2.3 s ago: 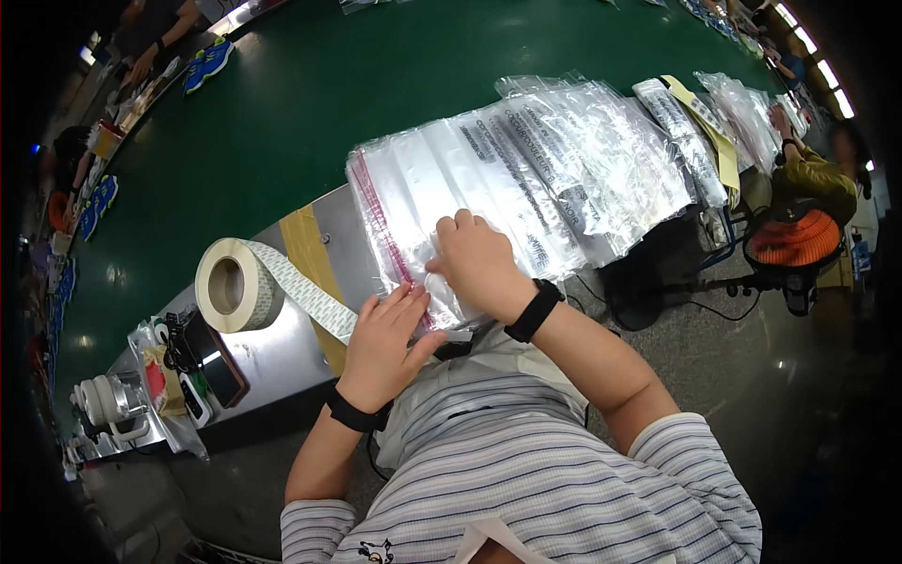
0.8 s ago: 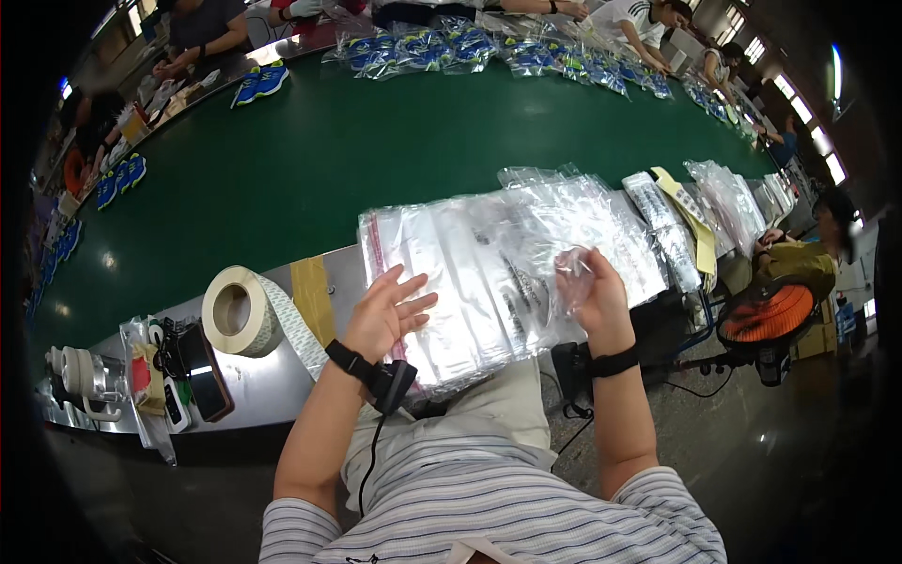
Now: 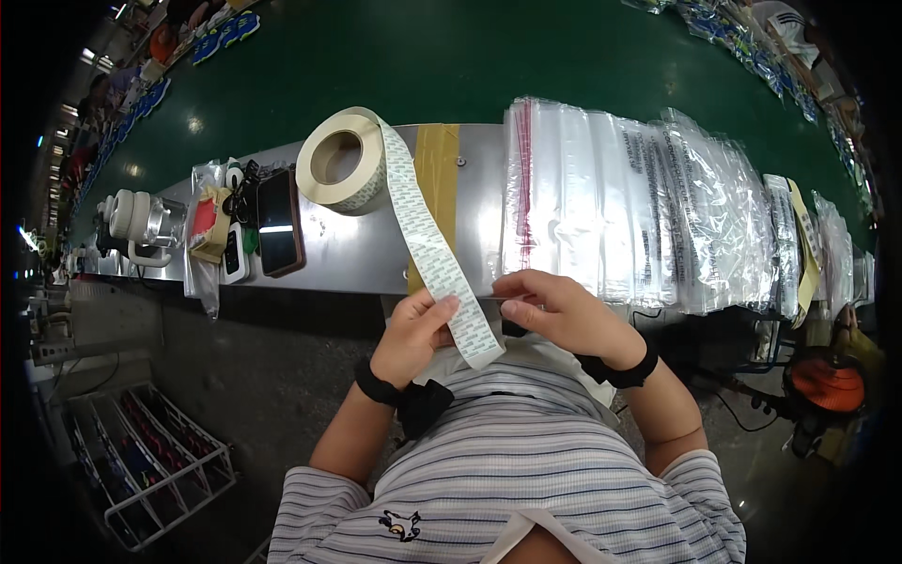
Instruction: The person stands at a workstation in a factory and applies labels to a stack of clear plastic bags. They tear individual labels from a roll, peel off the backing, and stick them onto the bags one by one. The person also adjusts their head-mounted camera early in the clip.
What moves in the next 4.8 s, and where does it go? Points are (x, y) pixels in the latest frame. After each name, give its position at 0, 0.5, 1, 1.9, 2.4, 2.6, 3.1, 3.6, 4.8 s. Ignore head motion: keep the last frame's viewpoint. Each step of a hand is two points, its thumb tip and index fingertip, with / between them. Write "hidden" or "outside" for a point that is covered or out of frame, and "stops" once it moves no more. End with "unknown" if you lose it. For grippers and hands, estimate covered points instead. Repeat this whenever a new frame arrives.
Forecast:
clear plastic bag: (592, 204) (592, 204) (592, 204) (588, 205) (592, 209) (585, 209) (720, 221) stops
small white label: hidden hidden (443, 246) (584, 167) hidden hidden hidden hidden hidden
left hand: (448, 299)/(463, 297) (432, 244)/(411, 217) (425, 236)/(441, 240) (575, 153)/(611, 185) (577, 147)/(598, 196) (520, 159)/(552, 160) (474, 262)/(493, 297) (463, 311)/(476, 309) (466, 254)/(462, 243)
right hand: (505, 305)/(496, 294) (513, 291)/(513, 292) (512, 290)/(521, 292) (613, 207)/(609, 213) (587, 267)/(608, 214) (614, 229)/(621, 204) (772, 284)/(774, 269) (608, 186)/(594, 186) (477, 250)/(483, 246)

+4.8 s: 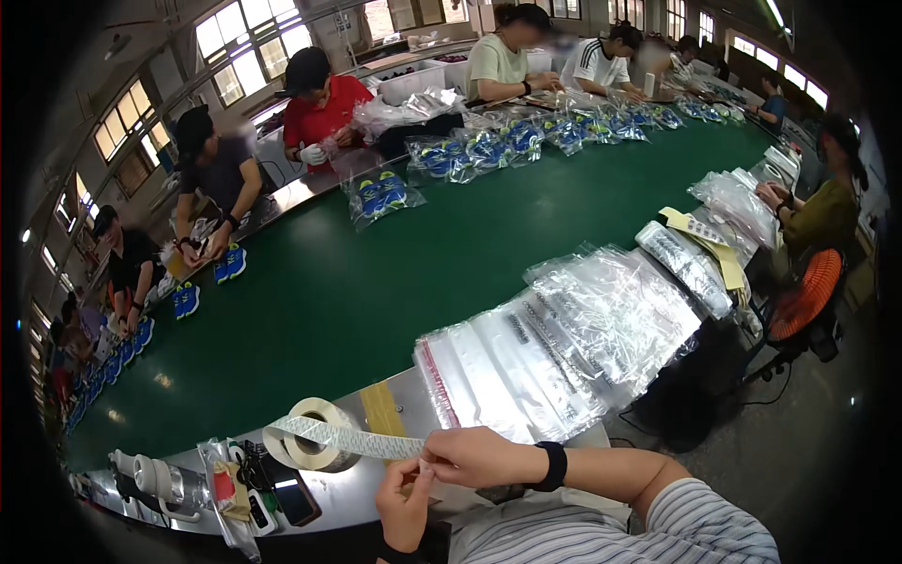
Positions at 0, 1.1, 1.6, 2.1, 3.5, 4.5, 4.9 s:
clear plastic bag: (500, 381) (495, 380) (498, 395) (501, 388) (617, 313) stops
small white label: hidden hidden hidden hidden hidden (430, 449) (368, 438)
left hand: (427, 470)/(422, 464) (479, 470)/(473, 442) (466, 383)/(496, 378) (506, 362)/(523, 367) (467, 490)/(482, 486) (441, 453)/(429, 441) (343, 437)/(359, 434)
right hand: (431, 466)/(435, 461) (485, 420)/(495, 404) (515, 401)/(512, 398) (515, 429)/(510, 393) (470, 438)/(465, 443) (432, 451)/(434, 445) (452, 425)/(458, 430)

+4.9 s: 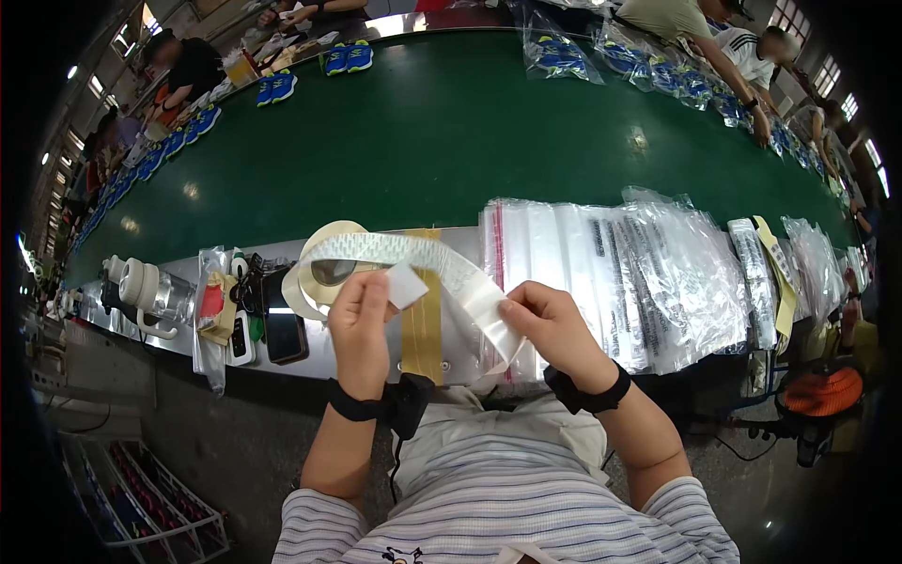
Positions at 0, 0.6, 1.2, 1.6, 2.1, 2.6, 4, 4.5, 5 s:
clear plastic bag: (557, 282) (553, 290) (561, 283) (547, 293) (550, 293) (559, 292) (689, 282) stops
small white label: (404, 286) hidden hidden hidden (548, 298) hidden hidden hidden hidden
left hand: (376, 276)/(395, 278) (514, 382)/(509, 340) (498, 355)/(503, 341) (501, 340)/(502, 334) (552, 280)/(559, 289) (522, 265)/(545, 267) (453, 352)/(457, 375) (477, 345)/(475, 341) (524, 384)/(524, 342)
right hand: (502, 307)/(503, 315) (562, 311)/(573, 309) (523, 314)/(542, 306) (596, 294)/(587, 304) (602, 288)/(592, 291) (575, 339)/(576, 318) (496, 383)/(494, 378) (480, 350)/(482, 341) (536, 319)/(560, 309)

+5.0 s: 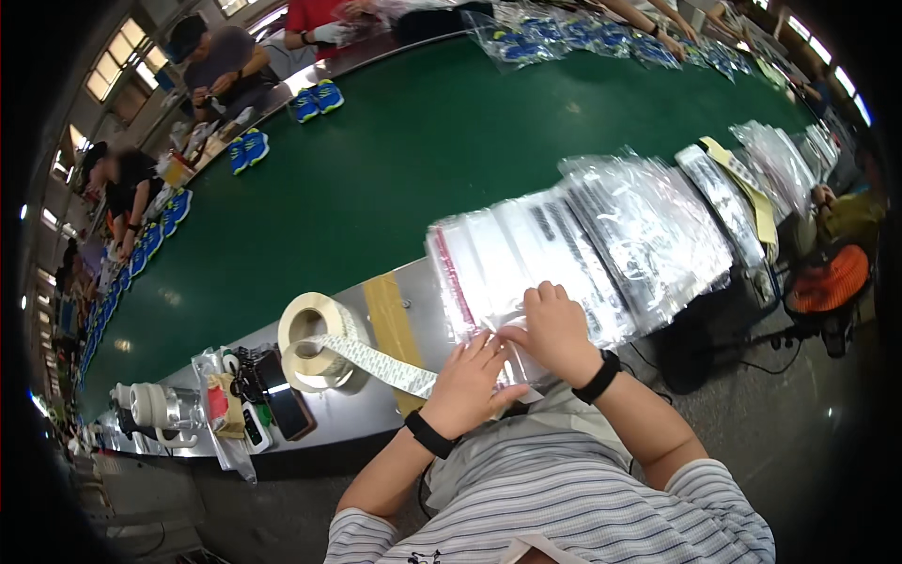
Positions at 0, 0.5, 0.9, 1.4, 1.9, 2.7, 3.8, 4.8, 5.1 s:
clear plastic bag: (521, 275) (521, 282) (532, 292) (534, 298) (534, 298) (655, 218) (656, 234) stops
left hand: (520, 389)/(507, 349) (493, 372)/(483, 352) (486, 367)/(481, 351) (504, 273)/(519, 276) (454, 297)/(480, 277) (426, 426)/(421, 436) (405, 375)/(417, 367) (417, 361)/(422, 367) (429, 366)/(405, 348)
right hand: (512, 324)/(531, 306) (495, 335)/(512, 318) (535, 311)/(543, 310) (576, 292)/(580, 296) (551, 312)/(553, 304) (622, 229)/(622, 189) (473, 387)/(465, 391) (463, 374)/(456, 373) (466, 356)/(470, 354)

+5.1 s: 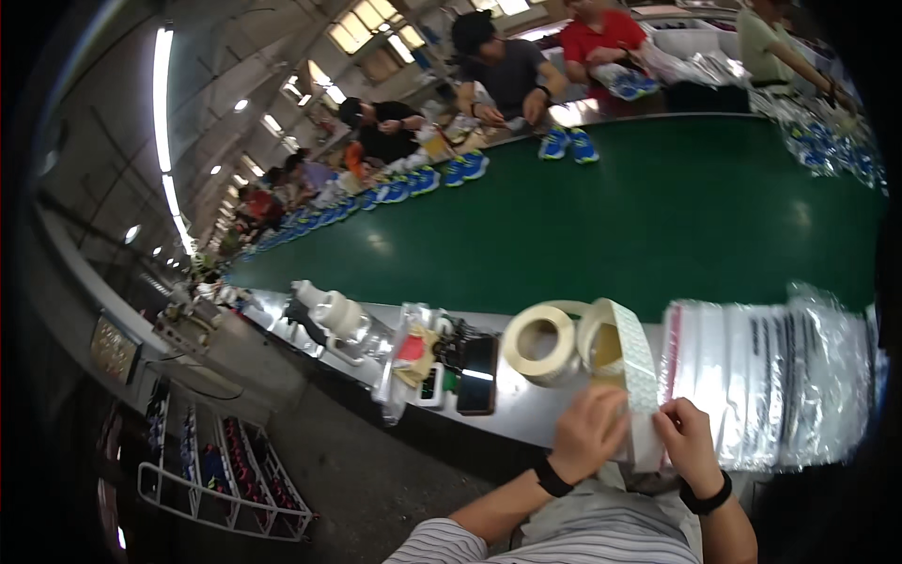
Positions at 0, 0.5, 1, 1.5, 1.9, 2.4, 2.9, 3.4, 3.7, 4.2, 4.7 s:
clear plastic bag: (730, 384) (730, 384) (730, 384) (719, 381) (723, 385) (724, 384) (718, 391) (715, 390) (834, 359) (829, 376) (829, 376)
small white label: hidden (624, 404) hidden hidden hidden hidden (713, 387) hidden hidden hidden hidden
left hand: (627, 412)/(622, 388) (611, 401)/(618, 401) (659, 481)/(671, 442) (654, 471)/(662, 443) (651, 465)/(661, 442) (649, 459)/(663, 439) (714, 369)/(727, 385) (683, 356)/(695, 367) (657, 390)/(663, 383) (618, 468)/(625, 472) (638, 417)/(619, 415)
right hand: (655, 418)/(657, 419) (652, 429)/(659, 431) (691, 424)/(711, 419) (689, 417)/(705, 415) (694, 409)/(706, 406) (698, 404)/(710, 405) (749, 403)/(742, 407) (699, 446)/(714, 417) (850, 411)/(848, 400) (674, 459)/(669, 449) (669, 440)/(667, 439)

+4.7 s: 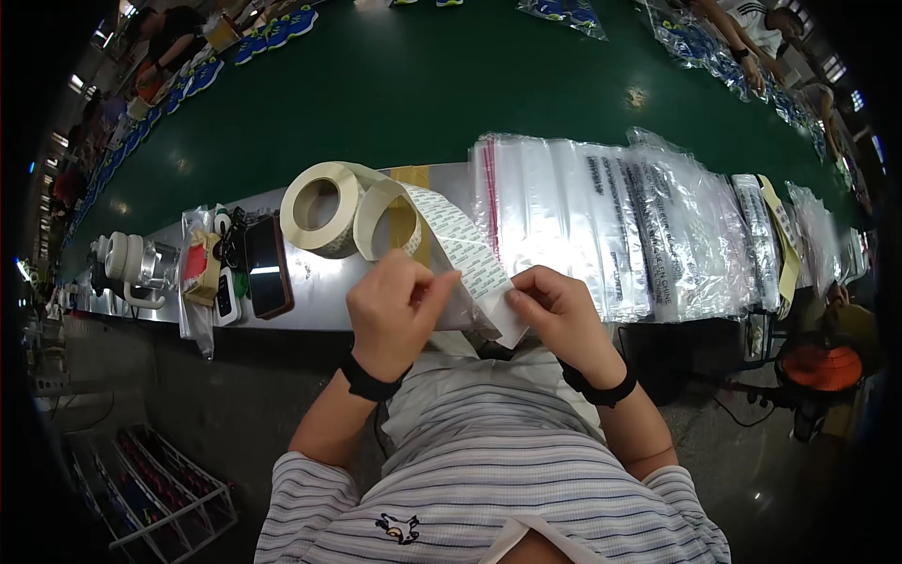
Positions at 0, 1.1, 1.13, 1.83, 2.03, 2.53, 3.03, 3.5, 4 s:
clear plastic bag: (557, 226) (552, 223) (552, 223) (560, 236) (573, 234) (561, 230) (689, 231) (690, 230) (701, 235)
small white label: hidden hidden hidden (562, 205) (569, 245) hidden hidden hidden hidden
left hand: (457, 275)/(431, 277) (509, 297)/(510, 288) (509, 297)/(511, 287) (553, 193)/(582, 212) (573, 227)/(586, 234) (500, 205)/(519, 215) (493, 261)/(495, 239) (619, 333)/(641, 295) (633, 336)/(662, 296)
right hand: (509, 299)/(506, 298) (538, 255)/(553, 244) (536, 256)/(551, 245) (604, 234)/(599, 243) (631, 232)/(623, 239) (554, 276)/(553, 255) (737, 278)/(732, 282) (740, 269)/(736, 275) (747, 285)/(753, 288)

